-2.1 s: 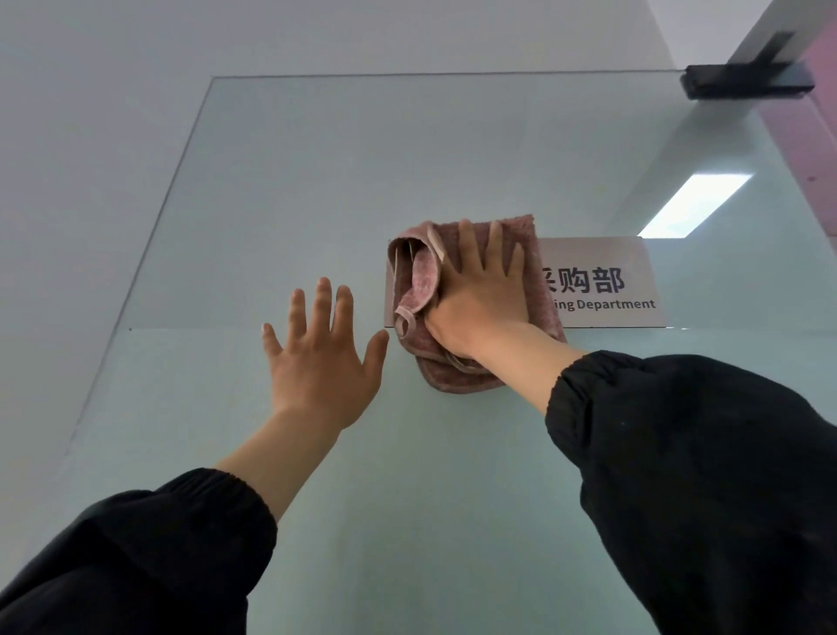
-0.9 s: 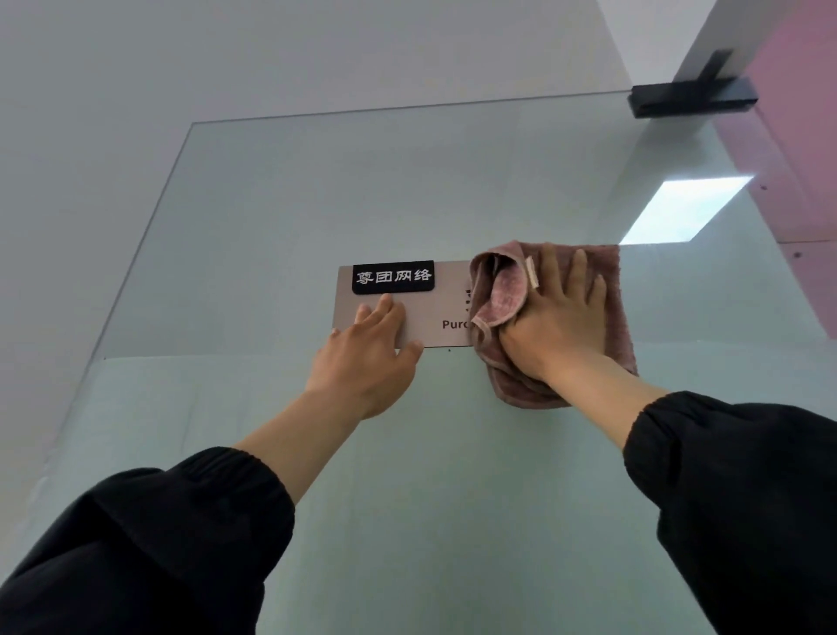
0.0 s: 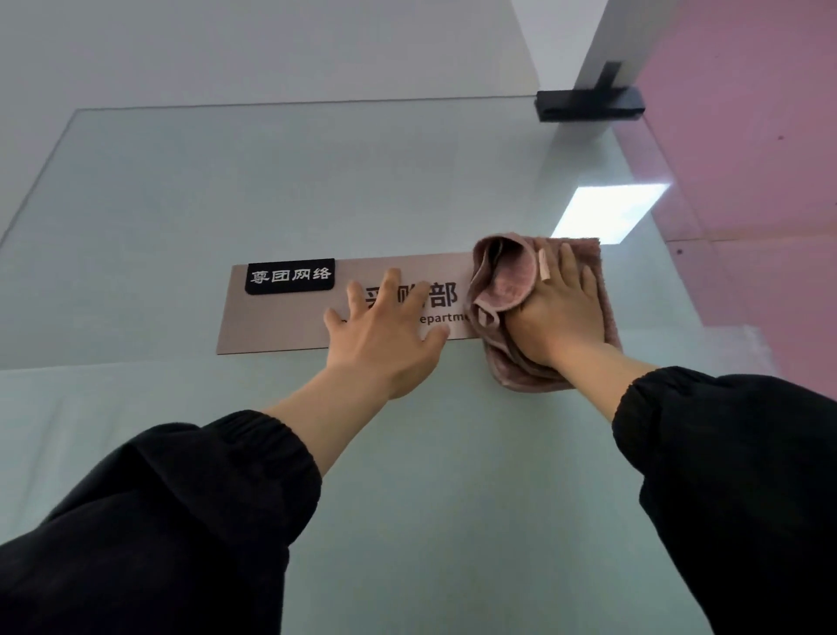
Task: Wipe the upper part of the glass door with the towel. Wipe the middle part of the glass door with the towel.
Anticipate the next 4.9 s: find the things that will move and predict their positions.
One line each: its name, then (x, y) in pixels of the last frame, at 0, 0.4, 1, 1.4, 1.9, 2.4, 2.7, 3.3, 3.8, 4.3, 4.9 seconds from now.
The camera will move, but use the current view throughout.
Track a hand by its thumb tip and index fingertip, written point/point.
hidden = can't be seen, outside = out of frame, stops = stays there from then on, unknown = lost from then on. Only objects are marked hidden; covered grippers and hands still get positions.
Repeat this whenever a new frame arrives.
pink folded towel: (541, 312) (616, 298) (588, 290) (680, 293) (562, 324) (608, 318) (615, 320) (617, 324) (617, 318) (603, 325) (687, 399)
left hand: (444, 322)/(425, 282) (460, 331)/(433, 279) (503, 304)/(455, 263) (510, 318)/(461, 266) (500, 325)/(476, 272) (499, 329)/(469, 277) (576, 355)/(564, 323) (589, 280)/(582, 284) (642, 276)/(622, 252) (638, 291)/(614, 262) (753, 375)/(711, 322)
right hand: (485, 295)/(523, 243) (564, 277)/(593, 270) (543, 266)/(557, 221) (623, 272)/(667, 253) (511, 302)/(533, 248) (553, 300)/(584, 243) (585, 294)/(588, 254) (657, 295)/(626, 273) (734, 284)/(703, 268) (702, 275)/(677, 244) (734, 287)/(678, 244)

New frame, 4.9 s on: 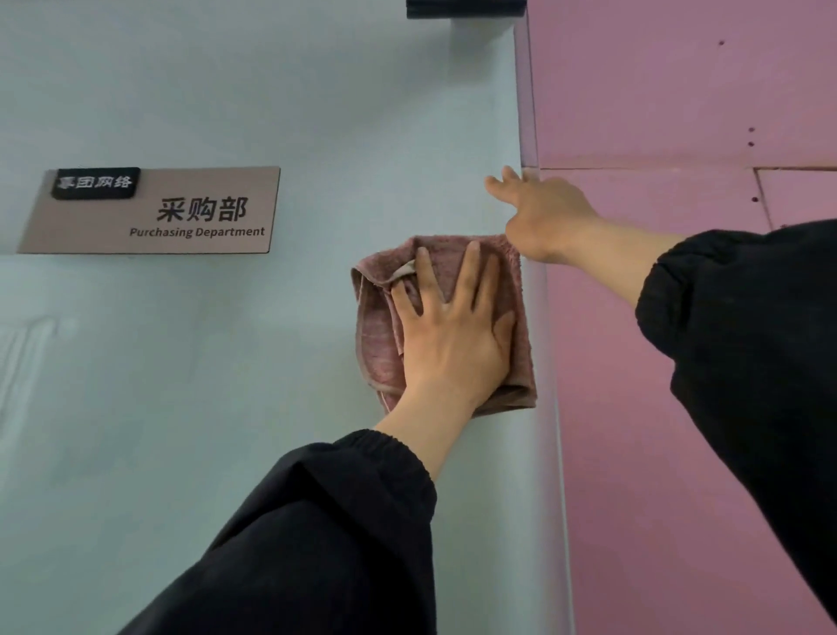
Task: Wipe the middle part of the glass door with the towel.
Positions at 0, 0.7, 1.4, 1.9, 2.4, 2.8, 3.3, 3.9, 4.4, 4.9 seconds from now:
pink folded towel: (445, 326) (452, 371) (356, 364) (297, 343) (335, 344) (242, 336) (294, 339) (294, 337) (160, 336) (133, 337)
left hand: (507, 306)/(488, 250) (508, 357)/(500, 300) (422, 341)/(403, 290) (362, 320)/(348, 265) (402, 319)/(385, 265) (304, 311)/(297, 260) (361, 314)/(345, 263) (352, 313)/(346, 262) (225, 314)/(220, 262) (203, 313)/(198, 263)
right hand: (529, 215)/(491, 165) (501, 221)/(498, 174) (474, 284)/(473, 235) (470, 309)/(479, 255) (465, 310)/(476, 257) (465, 311)/(478, 263) (465, 311)/(478, 265) (360, 301)/(373, 258) (360, 328)/(376, 273) (257, 345)/(281, 284)

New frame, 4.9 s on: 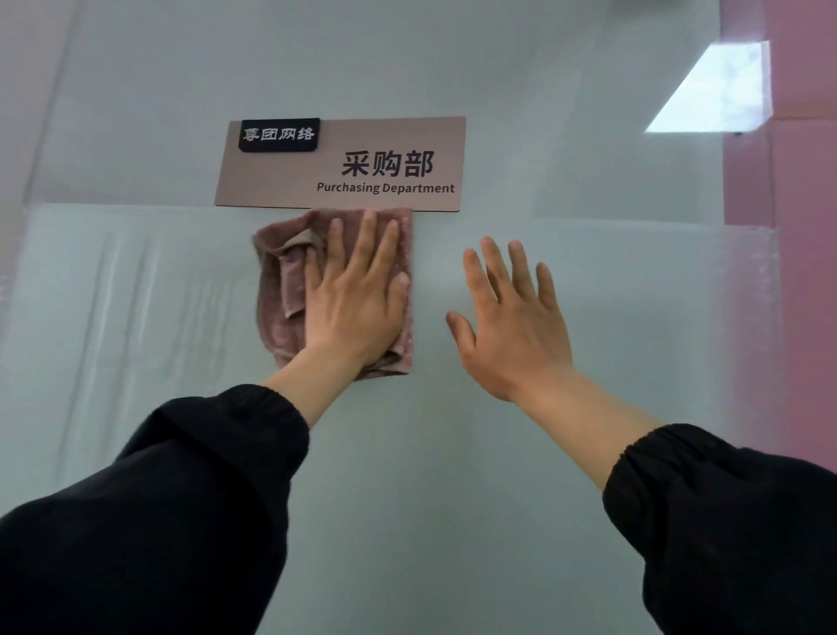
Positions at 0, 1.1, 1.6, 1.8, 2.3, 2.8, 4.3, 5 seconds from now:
pink folded towel: (335, 292) (239, 287) (293, 289) (287, 288) (287, 290) (283, 288) (77, 274) (133, 300)
left hand: (400, 272)/(388, 221) (300, 269)/(289, 219) (346, 276)/(351, 229) (339, 274)/(343, 226) (267, 263)/(302, 209) (177, 256)/(167, 218) (24, 273)/(42, 250) (10, 268)/(44, 232)
right hand: (456, 307)/(475, 246) (452, 315)/(480, 261) (435, 312)/(480, 261) (378, 318)/(409, 259) (296, 297)/(316, 265) (264, 258)/(277, 228) (22, 248)/(53, 199) (85, 279)/(120, 233)

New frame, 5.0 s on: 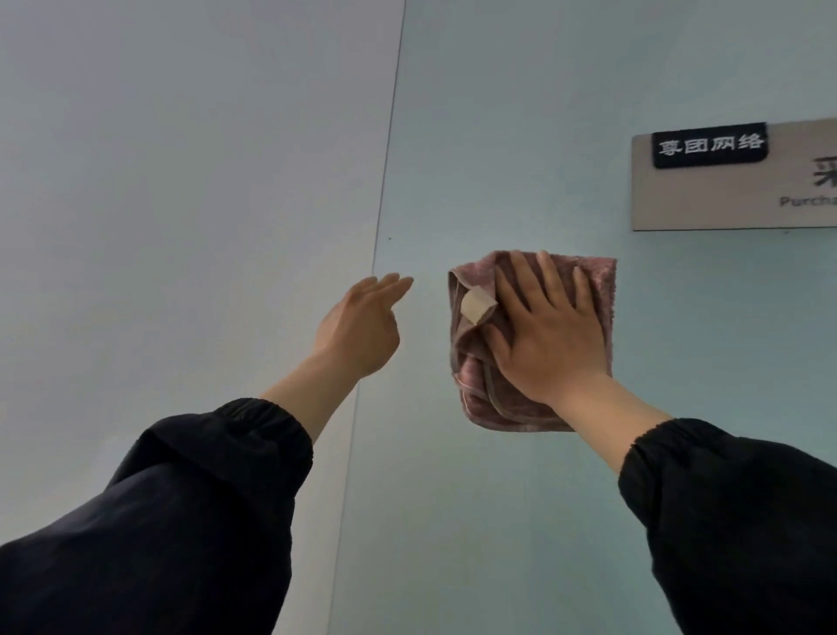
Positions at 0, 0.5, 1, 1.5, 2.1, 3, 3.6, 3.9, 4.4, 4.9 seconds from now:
pink folded towel: (532, 340) (618, 361) (516, 343) (448, 305) (408, 410) (562, 448) (552, 449) (639, 460) (801, 482) (663, 468)
left hand: (381, 308)/(404, 267) (366, 343)/(392, 296) (380, 370)/(394, 301) (346, 381)/(367, 319) (306, 437)/(342, 367) (388, 422)/(401, 351) (476, 437)/(461, 363) (498, 446)/(465, 380) (545, 459)/(467, 382) (541, 463)/(470, 387)
right hand: (484, 318)/(498, 266) (567, 337)/(586, 280) (465, 317)/(489, 260) (397, 287)/(416, 234) (362, 394)/(381, 339) (510, 434)/(519, 370) (504, 433)/(512, 372) (588, 449)/(590, 381) (725, 464)/(739, 386) (600, 449)/(612, 382)

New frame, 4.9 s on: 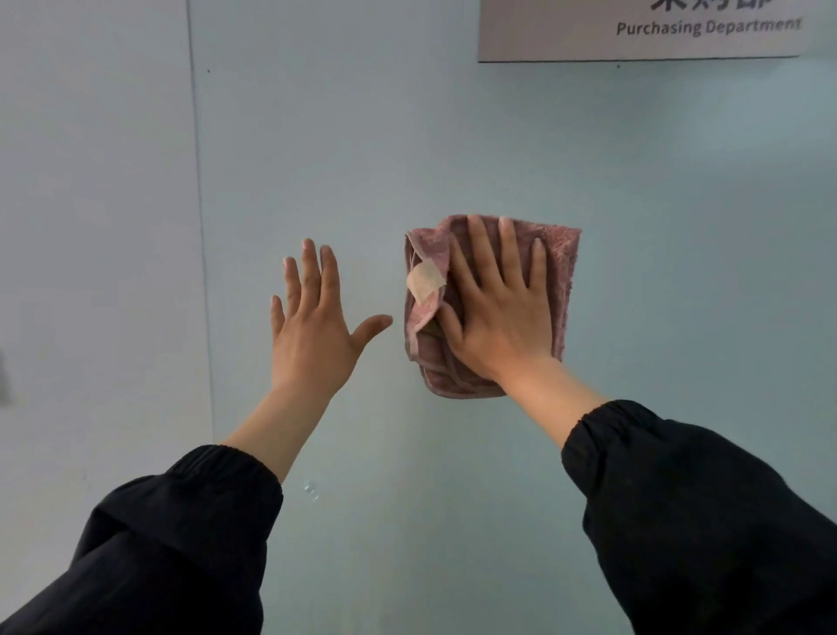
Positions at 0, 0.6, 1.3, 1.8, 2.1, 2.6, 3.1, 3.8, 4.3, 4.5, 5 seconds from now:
pink folded towel: (489, 305) (623, 319) (735, 326) (814, 340) (825, 343) outside outside outside outside outside outside
left hand: (387, 312)/(319, 247) (488, 339)/(438, 249) (662, 333)/(646, 238) (650, 337)/(642, 240) (738, 347)/(736, 245) (809, 372)/(801, 250) (816, 380)/(803, 253) (794, 384)/(800, 256) (801, 424)/(834, 390) outside outside
right hand: (439, 295)/(454, 233) (578, 312)/(588, 248) (679, 320)/(706, 247) (764, 330)/(781, 262) (780, 334)/(792, 270) outside outside outside outside outside outside

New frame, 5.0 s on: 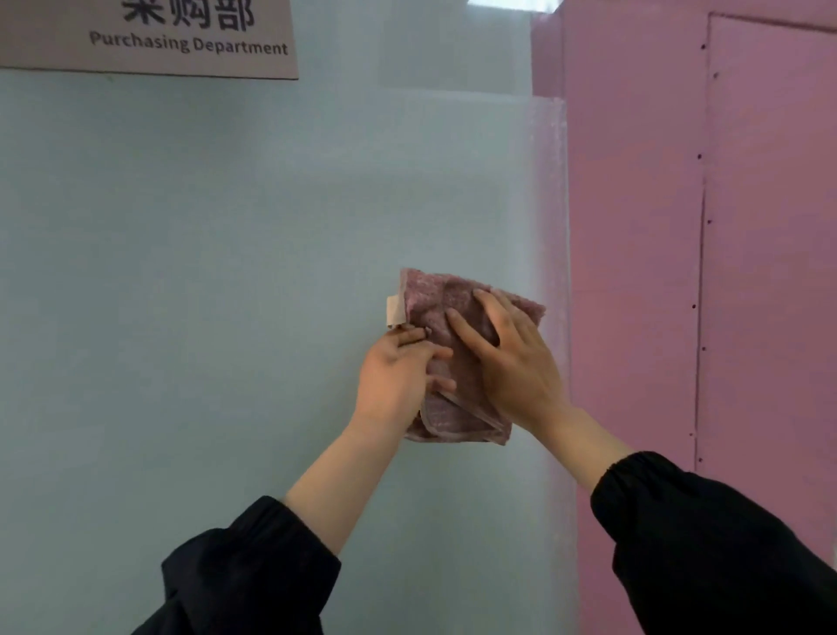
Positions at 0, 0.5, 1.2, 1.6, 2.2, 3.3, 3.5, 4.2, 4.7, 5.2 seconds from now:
pink folded towel: (462, 356) (461, 355) (463, 356) (470, 364) (511, 435) (459, 458) (498, 455) (385, 464) (414, 468) (266, 478)
left hand: (432, 347)/(430, 334) (459, 339)/(469, 296) (486, 326)/(454, 289) (505, 333)/(452, 299) (540, 406)/(487, 379) (485, 418)/(427, 399) (527, 417)/(469, 396) (424, 428)/(360, 397) (447, 433)/(386, 407) (308, 442)/(236, 406)
right hand: (476, 344)/(458, 308) (502, 327)/(490, 305) (526, 340)/(507, 318) (567, 331)/(538, 303) (561, 358)/(538, 320) (540, 395)/(541, 341) (545, 394)/(542, 342) (527, 413)/(545, 348) (482, 435)/(489, 370) (474, 430)/(475, 375)

